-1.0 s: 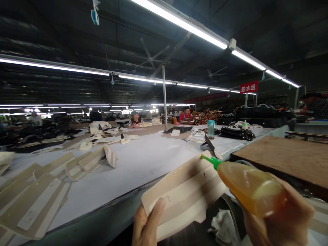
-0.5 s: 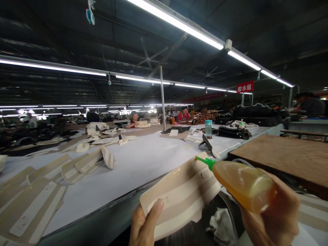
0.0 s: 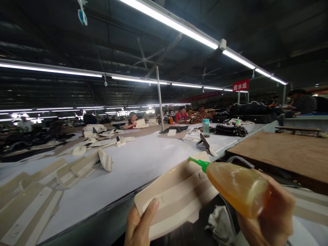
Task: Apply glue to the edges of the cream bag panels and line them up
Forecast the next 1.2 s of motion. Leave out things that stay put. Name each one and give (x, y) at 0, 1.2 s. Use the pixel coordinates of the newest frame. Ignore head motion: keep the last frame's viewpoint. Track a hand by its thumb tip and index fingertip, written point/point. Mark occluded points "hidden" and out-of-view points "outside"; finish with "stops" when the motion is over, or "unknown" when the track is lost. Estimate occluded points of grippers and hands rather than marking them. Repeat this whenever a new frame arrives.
amber glue bottle with green nozzle: (236, 186) (238, 177)
left hand: (153, 203)/(150, 198) (144, 199)/(138, 188)
right hand: (233, 186)/(253, 173) (225, 178)/(259, 165)

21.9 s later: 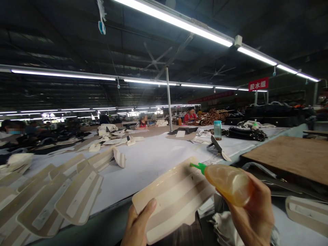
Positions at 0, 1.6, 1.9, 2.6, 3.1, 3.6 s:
amber glue bottle with green nozzle: hidden hidden (310, 173) (280, 198) (257, 188) hidden
cream striped bag panel: (172, 199) (93, 191) (99, 187) (109, 180) stops
cream striped bag panel: (309, 215) (309, 215) (309, 215) (309, 215) (309, 215) (220, 213)
left hand: (153, 197)/(146, 189) (91, 194)/(88, 192) unknown

